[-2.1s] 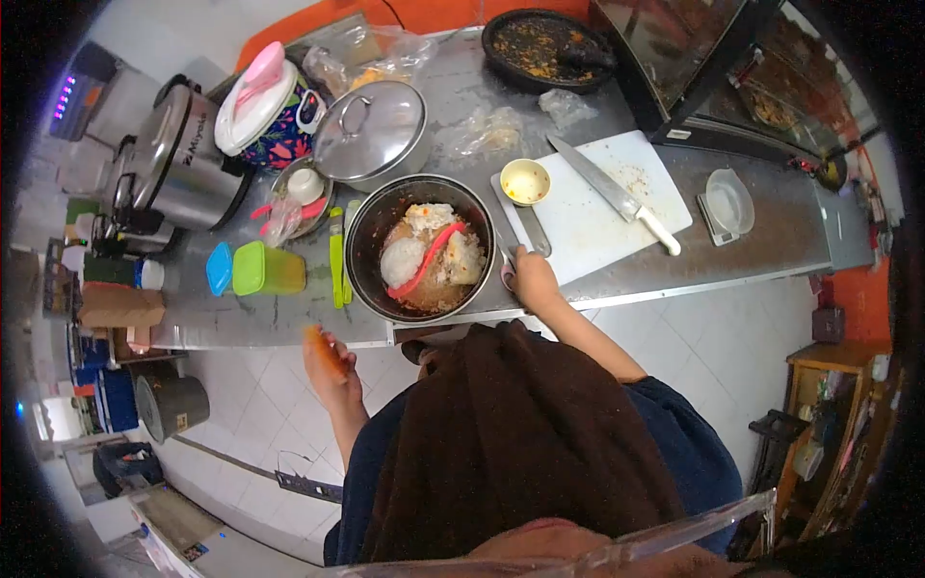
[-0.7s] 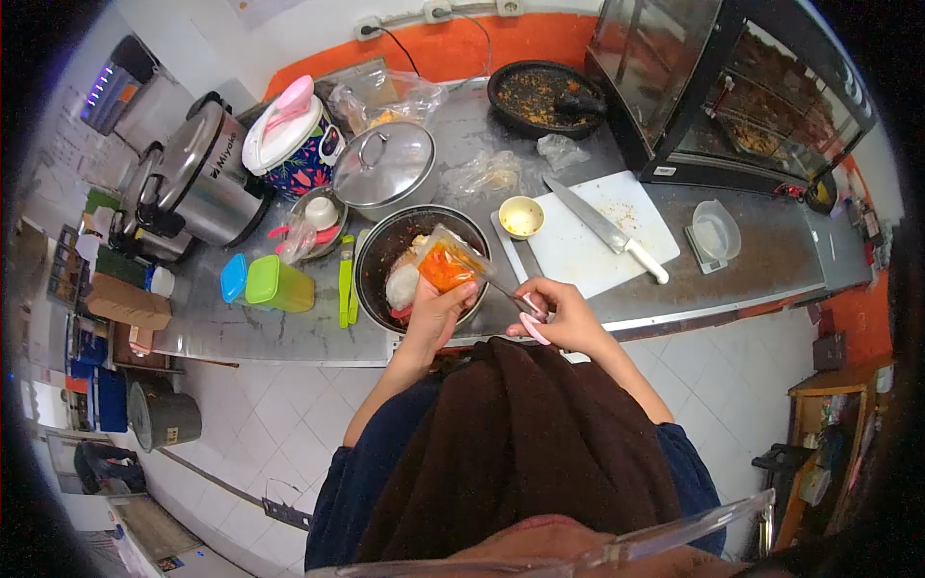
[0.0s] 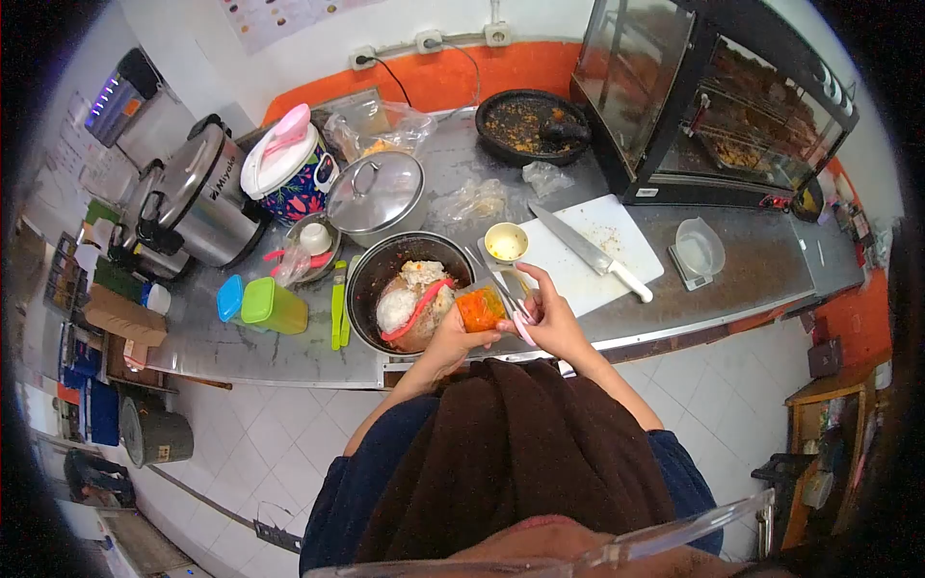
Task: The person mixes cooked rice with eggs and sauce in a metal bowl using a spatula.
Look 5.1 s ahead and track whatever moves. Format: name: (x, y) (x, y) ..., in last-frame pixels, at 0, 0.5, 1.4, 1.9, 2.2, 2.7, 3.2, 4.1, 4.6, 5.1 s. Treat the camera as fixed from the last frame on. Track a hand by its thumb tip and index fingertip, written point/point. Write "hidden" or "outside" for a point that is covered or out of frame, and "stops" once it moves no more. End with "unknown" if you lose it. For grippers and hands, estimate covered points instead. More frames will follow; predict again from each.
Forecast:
orange sauce packet: (480, 306) (382, 290) (382, 271) (376, 270) (378, 271) (369, 275) (373, 272) stops
left hand: (497, 332)/(490, 298) (389, 302)/(381, 285) (375, 276)/(371, 268) (373, 268)/(368, 273) (370, 268)/(371, 266) (362, 261)/(365, 261) (364, 269)/(365, 265) (364, 268)/(365, 264) (369, 272)/(369, 269) (365, 271)/(362, 264)
right hand: (503, 322)/(520, 277) (525, 326)/(536, 307) (395, 264)/(401, 257) (385, 273)/(381, 267) (385, 265)/(384, 259) (371, 272)/(369, 265) (371, 274)/(377, 264) (374, 272)/(381, 268) (377, 276)/(385, 273) (386, 271)/(385, 261)

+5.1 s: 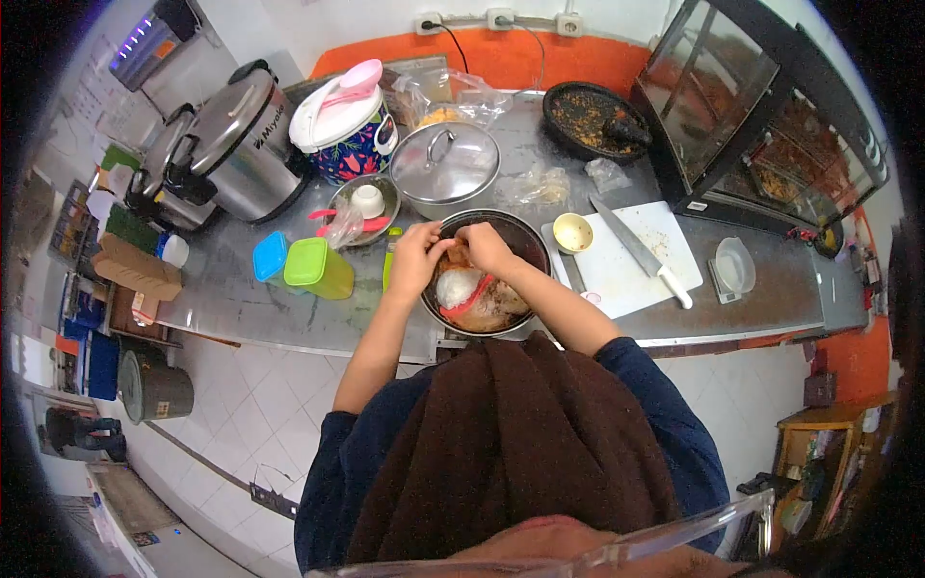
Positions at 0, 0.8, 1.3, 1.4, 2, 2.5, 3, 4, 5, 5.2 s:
orange sauce packet: (452, 246) (484, 111) hidden hidden hidden hidden hidden hidden hidden hidden
red plastic spatula: (471, 296) (471, 296) (471, 296) (471, 296) (471, 296) (471, 296) (471, 296) (467, 293) (512, 302) (491, 322)
left hand: (446, 244)/(443, 237) (346, 347)/(345, 344) (395, 289)/(395, 282) (403, 276)/(403, 269) (381, 306)/(382, 300) (372, 310)/(372, 305) (379, 341)/(379, 336) (426, 275)/(425, 268) stops
right hand: (460, 246)/(459, 235) (486, 99)/(483, 101) (577, 325)/(580, 325) (567, 323)/(572, 319) (561, 329)/(566, 321) (597, 256)/(603, 258) (455, 136)/(453, 137) (490, 312)/(493, 313) (525, 303)/(533, 303) (493, 314)/(499, 311)

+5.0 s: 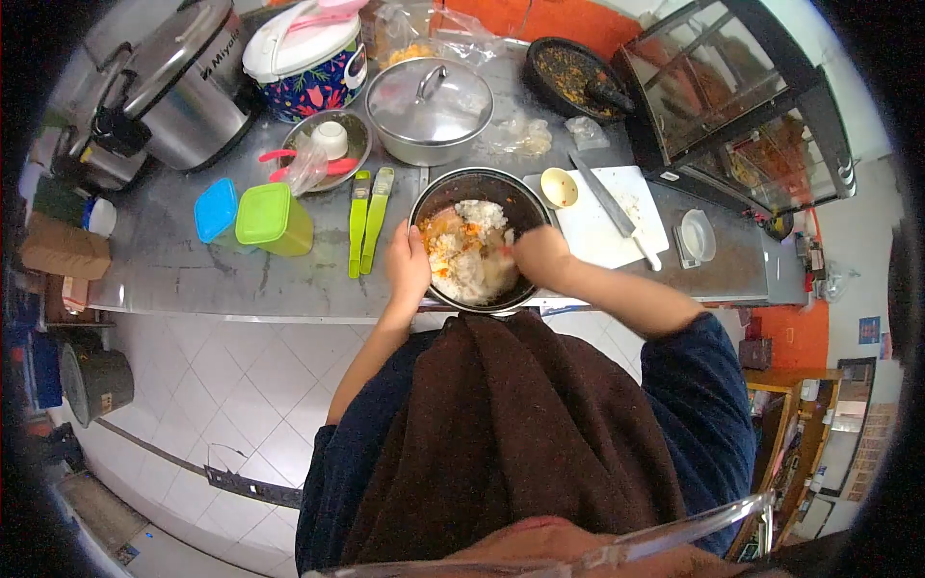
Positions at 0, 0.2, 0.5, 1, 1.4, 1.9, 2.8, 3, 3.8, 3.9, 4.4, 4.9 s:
red plastic spatula: (500, 257) (472, 276) (478, 214) (495, 225) (458, 250) (439, 258) (474, 258) (496, 228) (454, 232) (484, 208) (451, 221) (482, 194)
left hand: (414, 228)/(413, 220) (413, 228)/(412, 219) (414, 230)/(409, 221) (423, 244)/(418, 235) (412, 223)/(411, 220) (413, 222)/(414, 221) (417, 221)/(418, 221) (417, 228)/(420, 228) (417, 243)/(413, 233) (416, 235)/(410, 226) (419, 196)/(419, 191) (419, 196)/(418, 192)
right hand: (525, 261)/(531, 261) (484, 270)/(489, 267) (506, 234)/(508, 234) (512, 247)/(514, 250) (488, 265)/(491, 269) (463, 274)/(464, 274) (506, 252)/(508, 250) (525, 238)/(528, 236) (485, 239)/(483, 240) (510, 230)/(509, 232) (471, 228)/(474, 228) (502, 219)/(504, 217)

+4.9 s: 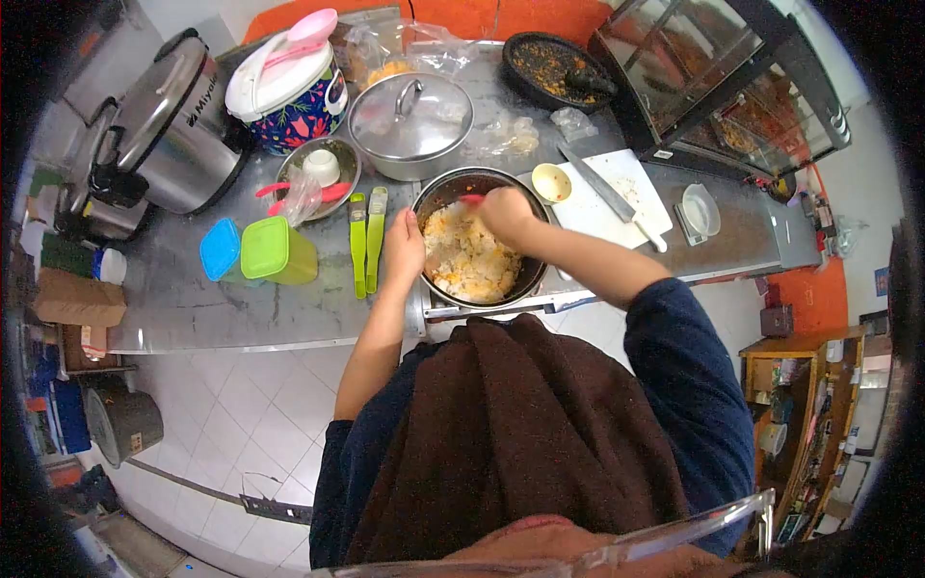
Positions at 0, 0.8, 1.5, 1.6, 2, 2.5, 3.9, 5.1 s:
red plastic spatula: (474, 201) (477, 282) (495, 221) (490, 220) (459, 238) (464, 269) (480, 211) (468, 239)
right hand: (496, 223)/(497, 220) (498, 282)/(502, 279) (521, 228)/(523, 228) (508, 242)/(510, 240) (482, 252)/(483, 254) (497, 270)/(499, 272) (516, 223)/(517, 224) (484, 252)/(487, 252)

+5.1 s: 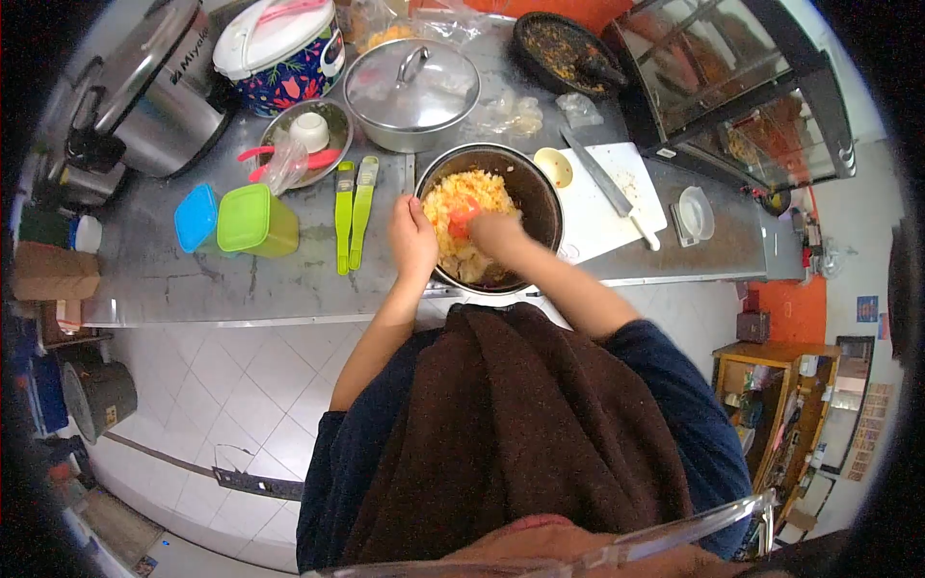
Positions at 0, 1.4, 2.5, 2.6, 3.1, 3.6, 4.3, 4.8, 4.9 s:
red plastic spatula: (462, 220) (452, 255) (498, 256) (488, 253) (475, 201) (497, 193) (481, 195) (516, 222) (515, 229)
right hand: (478, 235)/(481, 234) (474, 267)/(478, 263) (525, 259)/(522, 255) (509, 261)/(510, 260) (499, 224)/(499, 227) (519, 199)/(518, 194) (498, 197)/(504, 191) (535, 217)/(537, 218) (538, 220)/(539, 221)

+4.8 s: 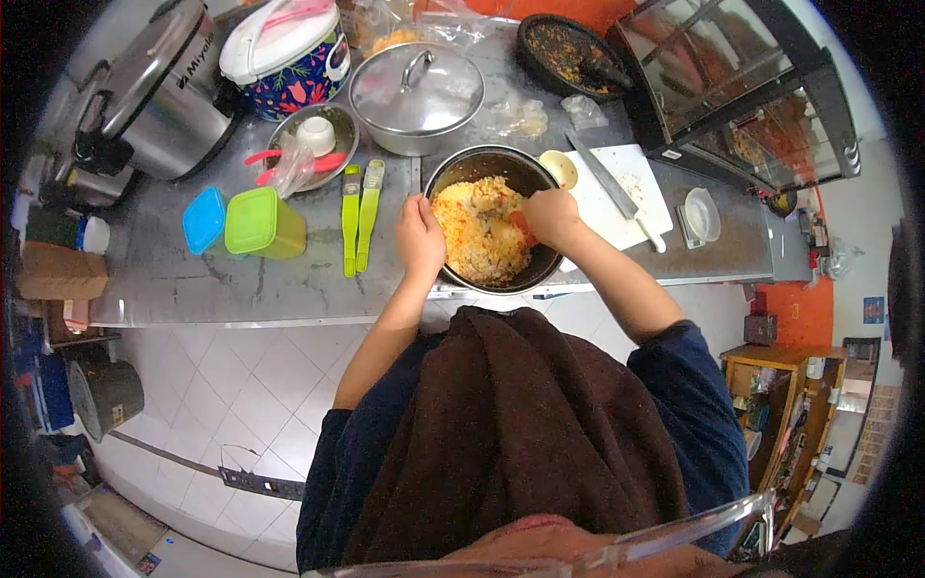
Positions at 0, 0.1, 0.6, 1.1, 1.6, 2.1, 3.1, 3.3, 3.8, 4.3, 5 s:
red plastic spatula: (520, 224) (520, 231) (507, 183) (468, 195) (460, 199) (466, 209) (491, 179) (467, 238) (503, 262) (499, 186) (530, 235)
right hand: (540, 220)/(542, 220) (542, 222)/(543, 224) (542, 194)/(543, 195) (493, 199)/(495, 200) (486, 189)/(489, 190) (494, 221)/(495, 224) (515, 203)/(520, 203) (505, 243)/(507, 242) (529, 276)/(530, 272) (524, 200)/(530, 207) (534, 231)/(536, 227)

